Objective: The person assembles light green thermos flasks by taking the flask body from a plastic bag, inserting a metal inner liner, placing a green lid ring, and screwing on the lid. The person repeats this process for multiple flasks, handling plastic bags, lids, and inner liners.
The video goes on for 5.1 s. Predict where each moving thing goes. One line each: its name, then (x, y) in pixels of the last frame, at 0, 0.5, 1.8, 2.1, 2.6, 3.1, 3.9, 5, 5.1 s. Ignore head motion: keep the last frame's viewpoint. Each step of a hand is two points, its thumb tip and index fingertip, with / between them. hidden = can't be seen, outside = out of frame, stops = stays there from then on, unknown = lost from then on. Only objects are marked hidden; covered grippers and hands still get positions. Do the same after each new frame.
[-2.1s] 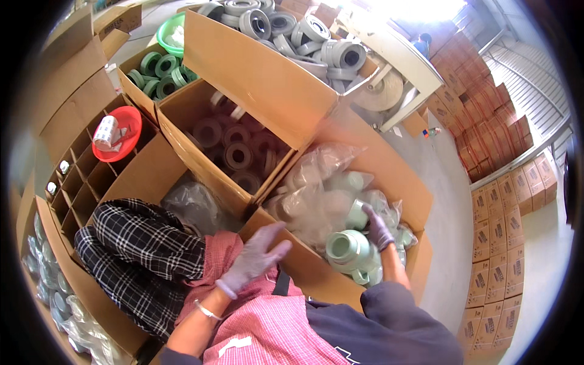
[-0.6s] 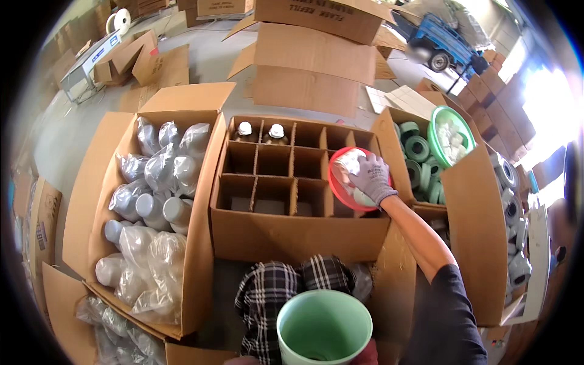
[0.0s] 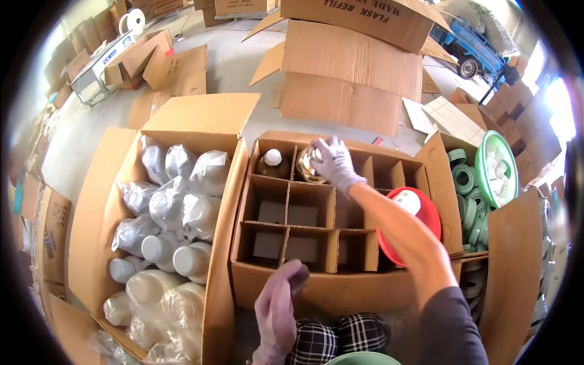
light green thermos flask body: (363, 360) (363, 360) outside outside outside outside stops
shiny silver flask liner: (310, 164) (352, 281) outside outside outside outside outside stops
green round flask base with black center: hidden hidden hidden hidden hidden hidden (439, 233) outside outside
left hand: (278, 281)/(294, 264) (263, 285)/(287, 250) outside/(242, 358) outside/(256, 356) outside/(241, 357) outside (447, 297)/(427, 259) outside/(351, 360) outside
right hand: (314, 162)/(315, 145) (417, 313)/(435, 283) unknown

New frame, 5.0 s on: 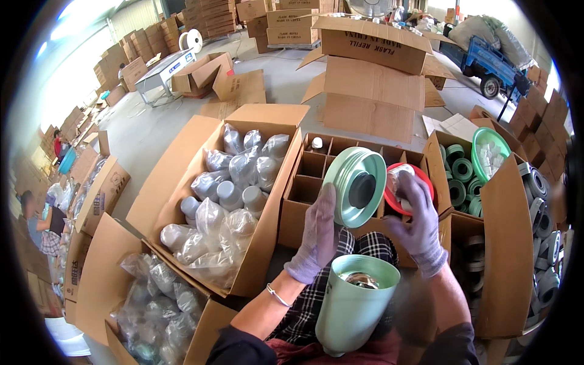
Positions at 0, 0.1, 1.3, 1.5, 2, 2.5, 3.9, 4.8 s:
light green thermos flask body: (354, 304) (354, 304) (354, 304) (354, 304) (355, 320) (352, 312) (363, 342) (398, 303)
green round flask base with black center: (355, 186) (374, 196) (386, 238) (362, 261) (366, 279) (358, 268) (415, 331) (439, 298)
left hand: (350, 209)/(350, 186) (355, 216)/(350, 183) (363, 278)/(385, 232) (341, 291)/(362, 252) (355, 316)/(366, 274) (350, 275)/(356, 256) (340, 318)/(344, 324) (368, 295)/(378, 287)
right hand: (387, 212)/(387, 184) (378, 216)/(361, 204) (393, 236)/(385, 231) (404, 234)/(395, 231) (377, 256)/(358, 257) (392, 225)/(366, 254) (431, 323)/(435, 311) (445, 274)/(424, 268)

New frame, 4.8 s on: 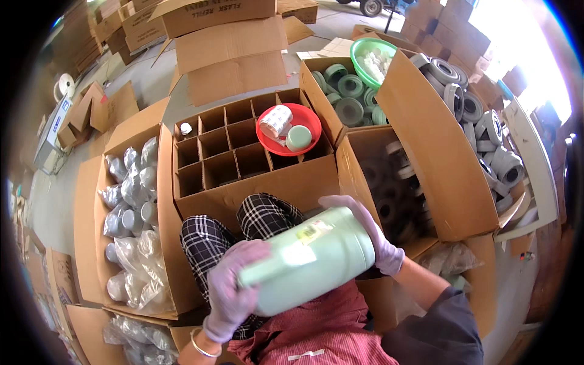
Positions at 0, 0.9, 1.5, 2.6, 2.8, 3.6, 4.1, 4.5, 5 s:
light green thermos flask body: (306, 263) (280, 311) (291, 319) (286, 272) (220, 221) (198, 142) (153, 159) (201, 274) (201, 260)
light green flask cup cap: (298, 138) (298, 138) (298, 138) (298, 138) (305, 135) (260, 180) (220, 244) hidden hidden
green round flask base with black center: (357, 237) (304, 285) (322, 288) (330, 235) (216, 146) (157, 114) (116, 86) (235, 257) (236, 243)
red-handled tightening tool: hidden hidden hidden hidden hidden (296, 126) (296, 126) (303, 137) (257, 206)
left hand: (264, 269)/(272, 255) (256, 276)/(273, 278) (273, 298)/(287, 297) (223, 266)/(235, 263) (180, 245)/(191, 233) (198, 184)/(207, 166) (183, 230)/(166, 216) (157, 256)/(161, 254) (178, 248)/(173, 233)
right hand: (352, 208)/(328, 209) (334, 286)/(309, 290) (338, 292)/(316, 292) (334, 203)/(330, 199) (308, 148)/(308, 129) (276, 165)/(252, 170) (266, 160)/(268, 169) (298, 141)/(301, 133) (264, 222)/(251, 221)

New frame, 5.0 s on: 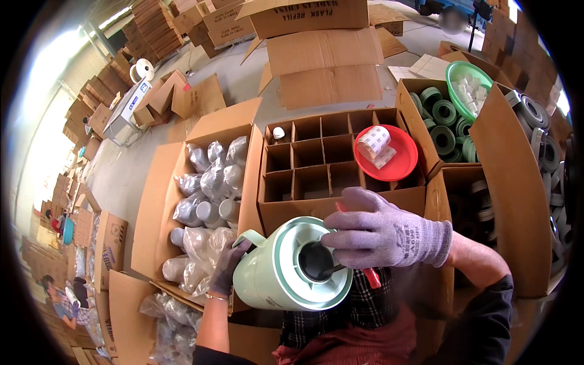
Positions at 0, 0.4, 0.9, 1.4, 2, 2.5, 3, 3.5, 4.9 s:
light green thermos flask body: (274, 272) (285, 263) (273, 263) (269, 248) (337, 324) stops
green round flask base with black center: (313, 262) (342, 253) (315, 257) (317, 248) (353, 358) stops
red-handled tightening tool: (360, 251) (366, 250) (353, 273) (400, 217) (394, 168) stops
clear plastic bag: hidden hidden hidden hidden hidden hidden hidden outside (448, 265)
left hand: (254, 257)/(251, 242) (232, 254)/(237, 244) (236, 249)/(235, 239) (213, 230)/(224, 226) (300, 314)/(301, 290) (289, 200)/(296, 190) (310, 225)/(320, 206) (298, 218)/(306, 194) (355, 220)/(363, 214)
right hand: (356, 259)/(346, 258) (353, 240)/(352, 250) (346, 275)/(336, 272) (393, 209)/(383, 222) (396, 185)/(399, 178) (406, 317)/(409, 311) outside outside (476, 215)/(454, 216)

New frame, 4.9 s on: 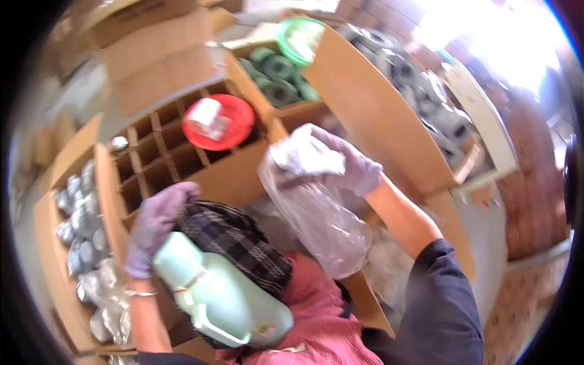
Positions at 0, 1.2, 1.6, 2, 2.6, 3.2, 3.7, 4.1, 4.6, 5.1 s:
light green thermos flask body: (239, 308) (239, 308) (250, 302) (232, 306) (434, 300) (418, 291) (418, 291) (418, 291) hidden hidden
light green flask cup cap: (178, 260) (178, 260) (212, 261) (193, 273) (472, 279) hidden hidden hidden hidden hidden
clear plastic bag: (315, 201) (189, 270) (235, 264) (208, 305) (439, 290) (421, 289) (421, 289) (421, 289) hidden hidden
light green thermos flask body: hidden hidden hidden hidden hidden hidden (386, 329) (403, 334) (367, 249) (128, 234)
light green flask cup cap: hidden hidden hidden hidden hidden hidden hidden hidden (431, 294) (215, 218)
left hand: (183, 194)/(196, 186) (249, 340)/(230, 318) (258, 350)/(252, 342) (305, 364)/(314, 342) (312, 298)/(320, 283) (288, 234)/(288, 225) (275, 241)/(277, 228) (282, 244)/(284, 233) (277, 288)/(266, 194) (109, 270)/(84, 260)
right hand: (316, 140)/(291, 150) (269, 270)/(266, 261) (305, 306)/(296, 300) (264, 318)/(272, 301) (444, 304)/(449, 306) (376, 326)/(379, 320) (387, 308)/(389, 305) (411, 312)/(411, 301) (429, 238)/(414, 210) (212, 219)/(201, 171)

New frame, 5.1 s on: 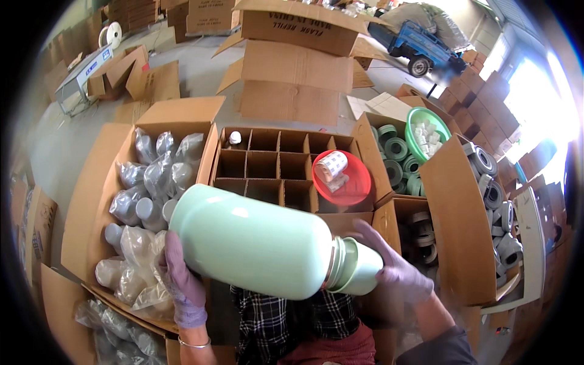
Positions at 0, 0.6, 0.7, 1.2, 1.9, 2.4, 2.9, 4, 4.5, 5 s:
light green thermos flask body: (254, 242) (311, 266) (306, 258) (299, 246) (299, 246) (257, 344) (246, 321) (301, 316) hidden hidden
light green flask cup cap: (359, 266) (329, 188) stops
shiny silver flask liner: (235, 141) (235, 141) (235, 141) (230, 130) (296, 206) (284, 260) (273, 306) (300, 305) hidden hidden
green round flask base with black center: hidden hidden hidden hidden hidden hidden hidden hidden (368, 164) (385, 144)
left hand: (189, 256)/(167, 231) (313, 304)/(309, 296) (297, 291)/(301, 288) (213, 178)/(220, 171) (260, 182)/(261, 163) (223, 344)/(212, 320) (245, 335)/(227, 310) (304, 313)/(307, 281) (289, 333)/(304, 281) (312, 287)/(313, 256)
right hand: (360, 267)/(344, 223) (253, 153)/(251, 137) (235, 147)/(232, 133) (242, 136)/(243, 118) (340, 283)/(342, 241) outside/(328, 330) (309, 349)/(293, 287) (358, 234)/(357, 230) (364, 167)/(362, 159) (377, 162)/(386, 158)

